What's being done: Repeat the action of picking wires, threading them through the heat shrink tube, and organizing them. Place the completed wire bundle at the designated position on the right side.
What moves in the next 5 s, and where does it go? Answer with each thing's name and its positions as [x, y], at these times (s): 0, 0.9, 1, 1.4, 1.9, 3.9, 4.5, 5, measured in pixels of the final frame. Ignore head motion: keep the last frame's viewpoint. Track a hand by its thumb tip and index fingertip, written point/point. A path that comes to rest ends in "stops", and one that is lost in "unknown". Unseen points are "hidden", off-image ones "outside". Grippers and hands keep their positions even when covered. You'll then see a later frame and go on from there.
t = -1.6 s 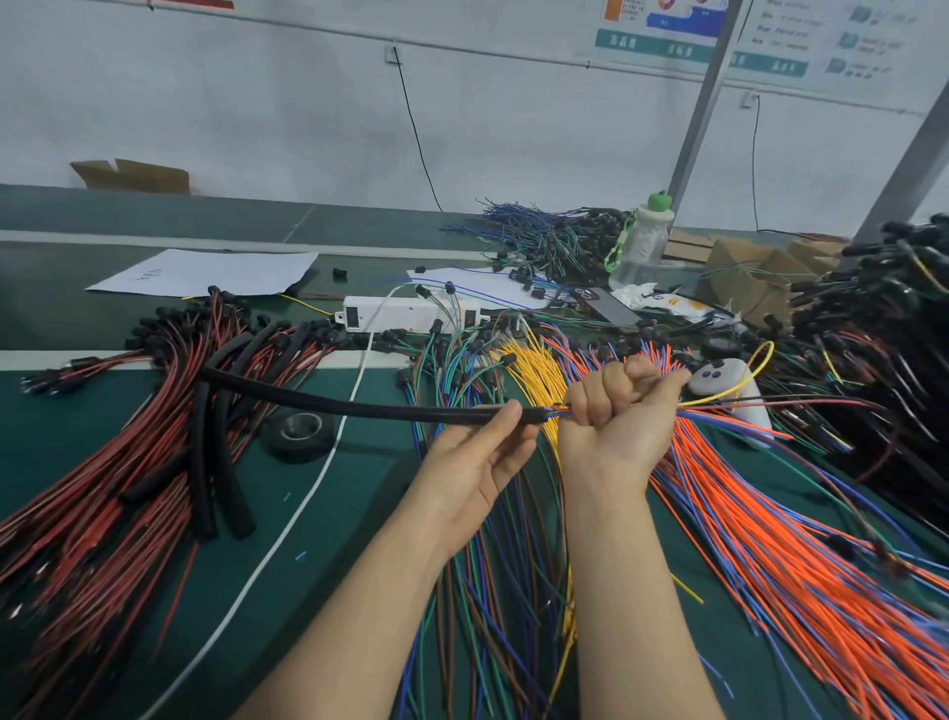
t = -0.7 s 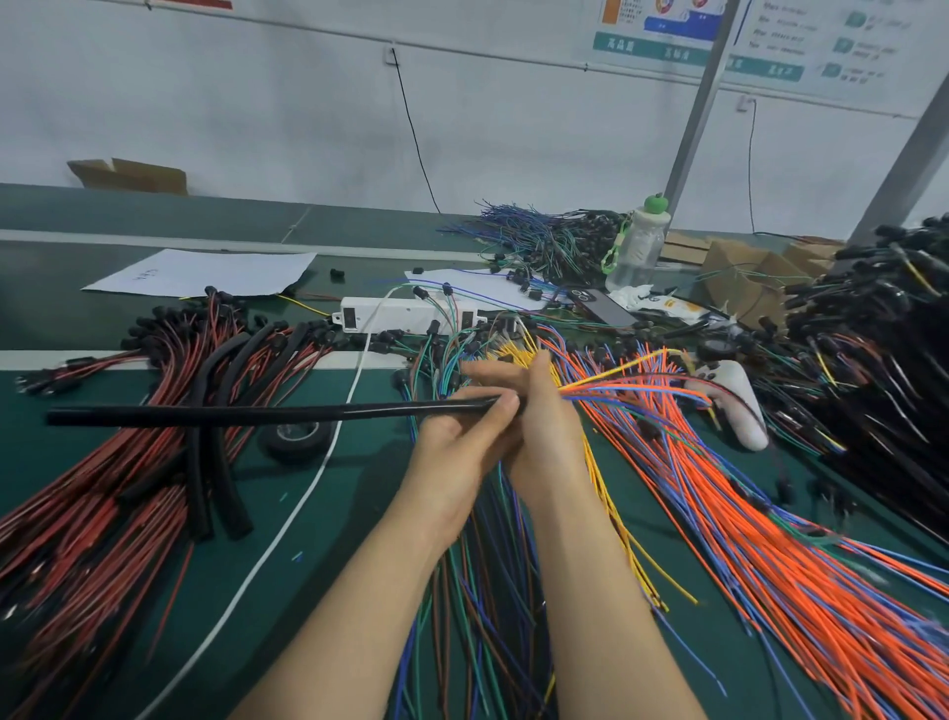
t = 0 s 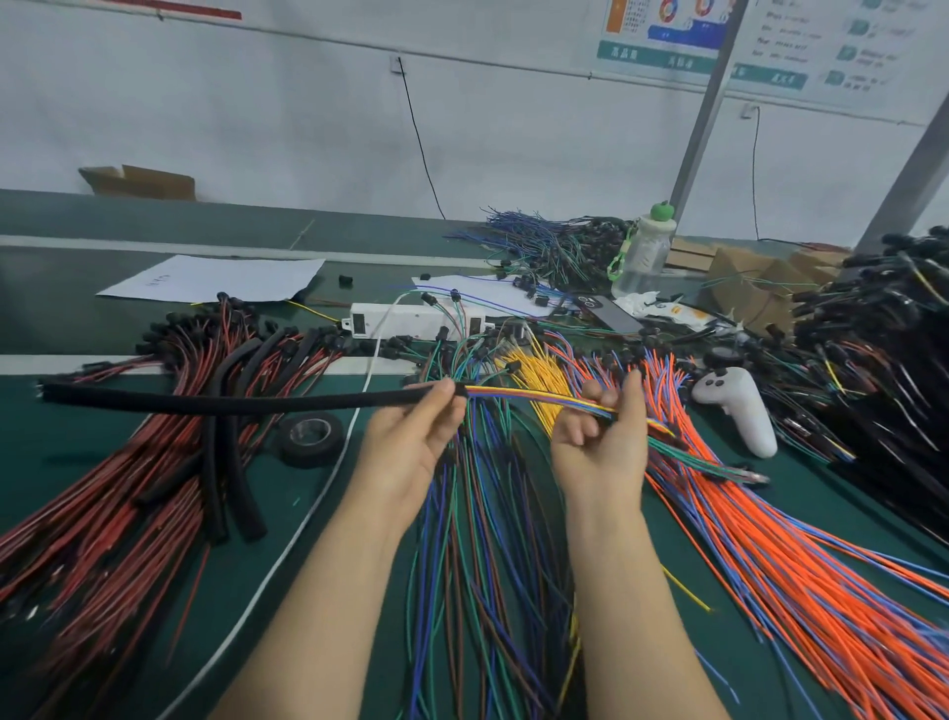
black heat shrink tube: [255, 405] [310, 434] [304, 431] [314, 398] [289, 414] outside hidden hidden
bundle of multicolored wires: [578, 405] [583, 419] [582, 418] [586, 416] [534, 384] [897, 425] hidden hidden
bunch of black heat shrink tubes: [225, 426] [225, 426] [225, 426] [225, 426] [225, 426] [225, 426] [225, 426] [230, 387]
left hand: [452, 385]/[456, 382] [528, 420]/[531, 416] [522, 417]/[525, 405] [460, 381]/[482, 383] [439, 371]/[465, 375] [891, 426]/[918, 427] [398, 340]/[410, 336] [193, 369]/[218, 398]
right hand: [624, 369]/[607, 394] [568, 374]/[509, 399] [561, 375]/[499, 387] [629, 374]/[596, 395] [583, 355]/[530, 360] [925, 436]/[926, 423] [403, 392]/[398, 389] [240, 413]/[273, 401]

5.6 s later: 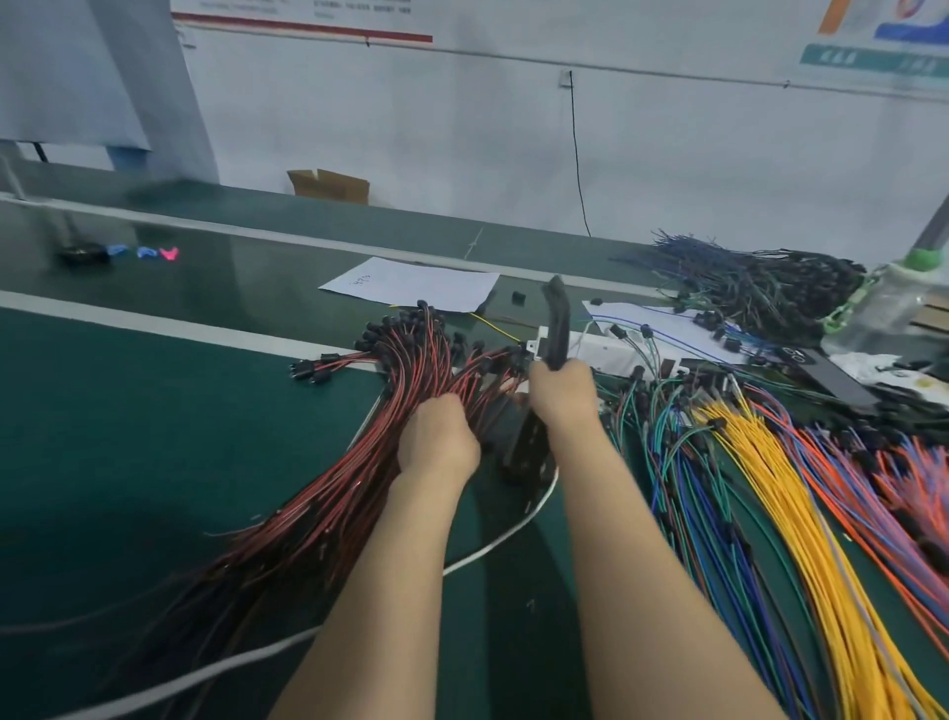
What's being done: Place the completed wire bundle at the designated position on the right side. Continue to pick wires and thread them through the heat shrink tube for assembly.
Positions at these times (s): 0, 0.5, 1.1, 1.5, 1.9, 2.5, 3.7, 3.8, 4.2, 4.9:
bunch of black heat shrink tubes: [546, 389] [550, 422] [553, 421] [555, 422] [579, 452] stops
bundle of multicolored wires: hidden hidden hidden [459, 361] [700, 257] [609, 521] [658, 530] [655, 530] [650, 531] [665, 531]
left hand: [455, 422]/[458, 407] [460, 423]/[451, 412] [458, 407]/[453, 402] [453, 322]/[463, 337] [726, 135]/[724, 102] [615, 466]/[640, 475] [697, 462]/[717, 501] [700, 489]/[701, 505] [681, 493]/[686, 505] [682, 493]/[707, 524]
right hand: [536, 369]/[534, 376] [527, 413]/[546, 399] [533, 416]/[545, 407] [536, 393]/[549, 405] [642, 436]/[667, 448] [658, 491]/[680, 496] [719, 461]/[732, 478] [726, 466]/[732, 477] [740, 472]/[743, 493] [703, 470]/[715, 488]

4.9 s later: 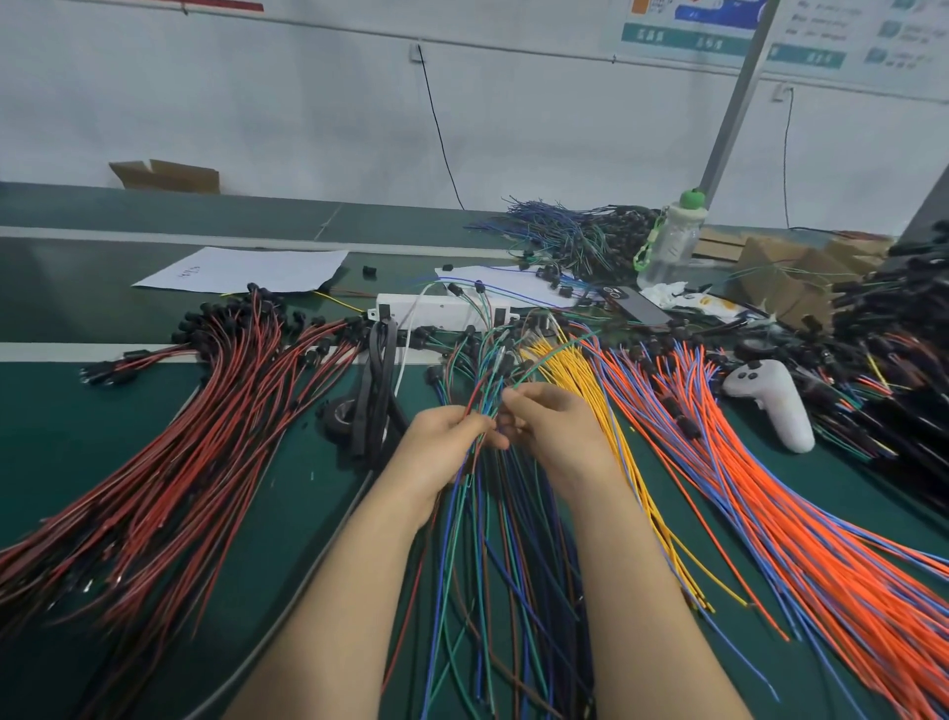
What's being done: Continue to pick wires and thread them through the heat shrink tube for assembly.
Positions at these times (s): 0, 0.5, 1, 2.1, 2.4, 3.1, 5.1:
bundle of multicolored wires: [474, 453] [474, 454] [475, 457] [472, 450] [471, 451] [432, 442] [447, 346]
left hand: [488, 417]/[504, 438] [487, 422]/[495, 444] [490, 413]/[504, 427] [491, 405]/[495, 426] [501, 406]/[500, 424] [412, 314]/[439, 326] [479, 182]/[474, 176]
right hand: [504, 394]/[508, 406] [502, 406]/[509, 423] [500, 402]/[513, 401] [510, 387]/[514, 388] [518, 387]/[515, 401] [590, 429]/[609, 420] [599, 396]/[627, 408]

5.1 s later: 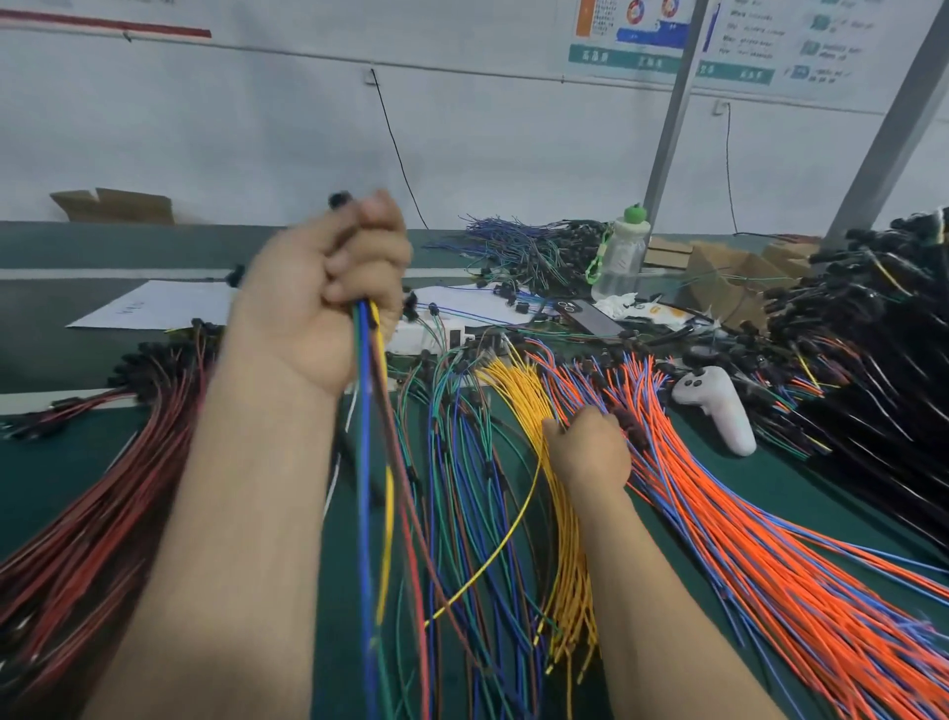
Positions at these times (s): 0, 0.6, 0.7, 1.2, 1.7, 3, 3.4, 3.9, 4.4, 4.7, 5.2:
bundle of multicolored wires: [374, 386] [446, 452] [453, 452] [519, 450] [446, 396] [511, 405] [536, 409] [533, 406] [584, 421] [588, 433] [581, 427]
left hand: [395, 222]/[387, 218] [449, 358]/[464, 363] [456, 371]/[473, 371] [511, 389]/[527, 394] [440, 269]/[459, 276] [483, 412]/[481, 452] [466, 419]/[478, 461] [434, 412]/[461, 421] [479, 439]/[483, 451] [483, 446]/[484, 446] [485, 441]/[474, 440]
right hand: [551, 414]/[580, 423] [594, 379]/[594, 383] [592, 368]/[592, 373] [551, 403]/[550, 421] [555, 334]/[541, 364] [541, 318]/[519, 353] [544, 359]/[514, 392] [509, 368]/[471, 409] [573, 379]/[534, 411] [572, 391]/[540, 415] [548, 380]/[532, 412]

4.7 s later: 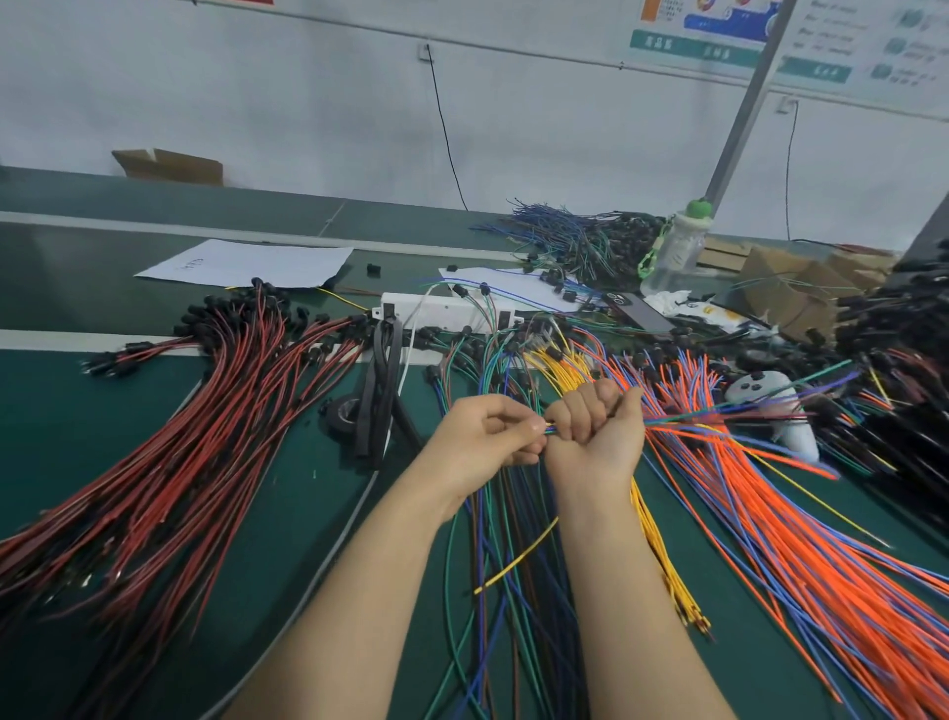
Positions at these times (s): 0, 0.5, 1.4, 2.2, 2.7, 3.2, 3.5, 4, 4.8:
bundle of multicolored wires: [652, 422] [648, 415] [644, 407] [597, 370] [672, 397] [702, 428] [703, 426] [695, 422] [667, 398]
black heat shrink tube: hidden hidden [418, 358] [364, 352] [413, 394] [470, 402] [463, 406] [438, 393] [420, 381]
left hand: [542, 425]/[544, 424] [546, 419]/[536, 417] [416, 346]/[427, 368] [470, 367]/[477, 371] [502, 383]/[505, 387] [547, 402]/[550, 406] [558, 406]/[564, 410] [562, 404]/[560, 402] [545, 392]/[548, 391]
right hand: [635, 379]/[604, 399] [612, 366]/[598, 394] [614, 363]/[583, 385] [501, 372]/[500, 380] [638, 352]/[614, 375] [692, 377]/[663, 383] [695, 378]/[662, 380] [684, 373]/[645, 377] [631, 353]/[584, 389]

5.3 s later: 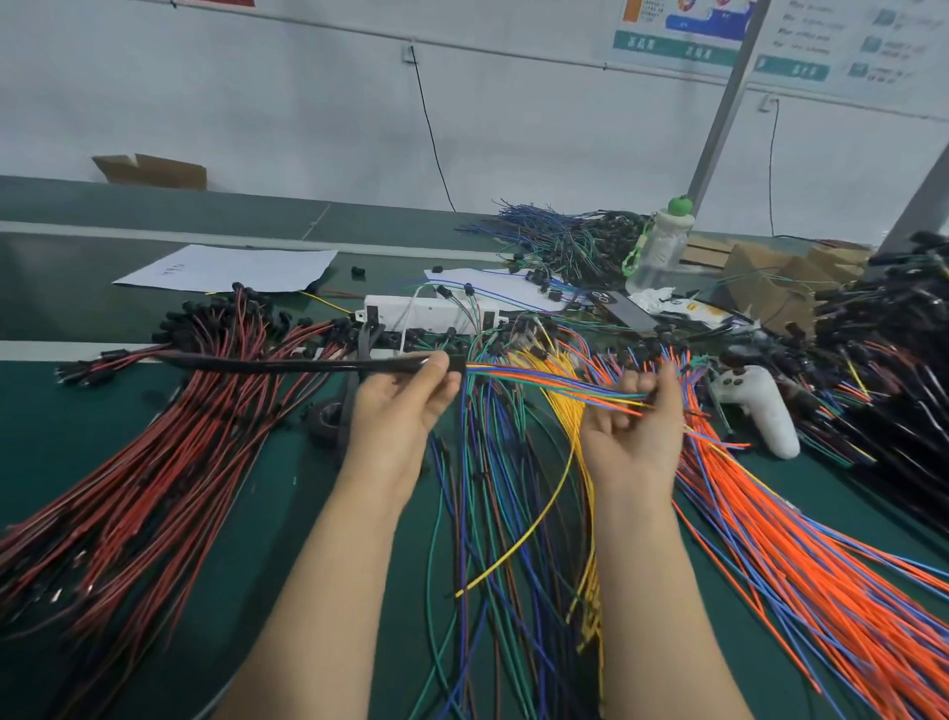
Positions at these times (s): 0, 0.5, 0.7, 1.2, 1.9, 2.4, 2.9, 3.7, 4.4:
bundle of multicolored wires: [601, 395] [595, 399] [589, 412] [574, 395] [550, 390] [550, 388] [561, 395] [558, 390] [576, 398]
black heat shrink tube: [311, 365] [342, 373] [345, 371] [360, 373] [352, 373] [360, 371] [371, 367] [355, 370] [358, 365]
left hand: [443, 355]/[447, 357] [480, 372]/[487, 372] [477, 374]/[482, 376] [481, 373]/[481, 368] [465, 360]/[469, 360] [476, 362]/[483, 357] [486, 367]/[496, 372] [495, 361]/[505, 372] [515, 379]/[540, 381]
right hand: [660, 359]/[650, 382] [645, 361]/[628, 374] [648, 372]/[623, 400] [621, 357]/[602, 379] [587, 345]/[559, 373] [580, 338]/[553, 369] [575, 340]/[537, 381] [581, 343]/[559, 368] [561, 354]/[500, 340]

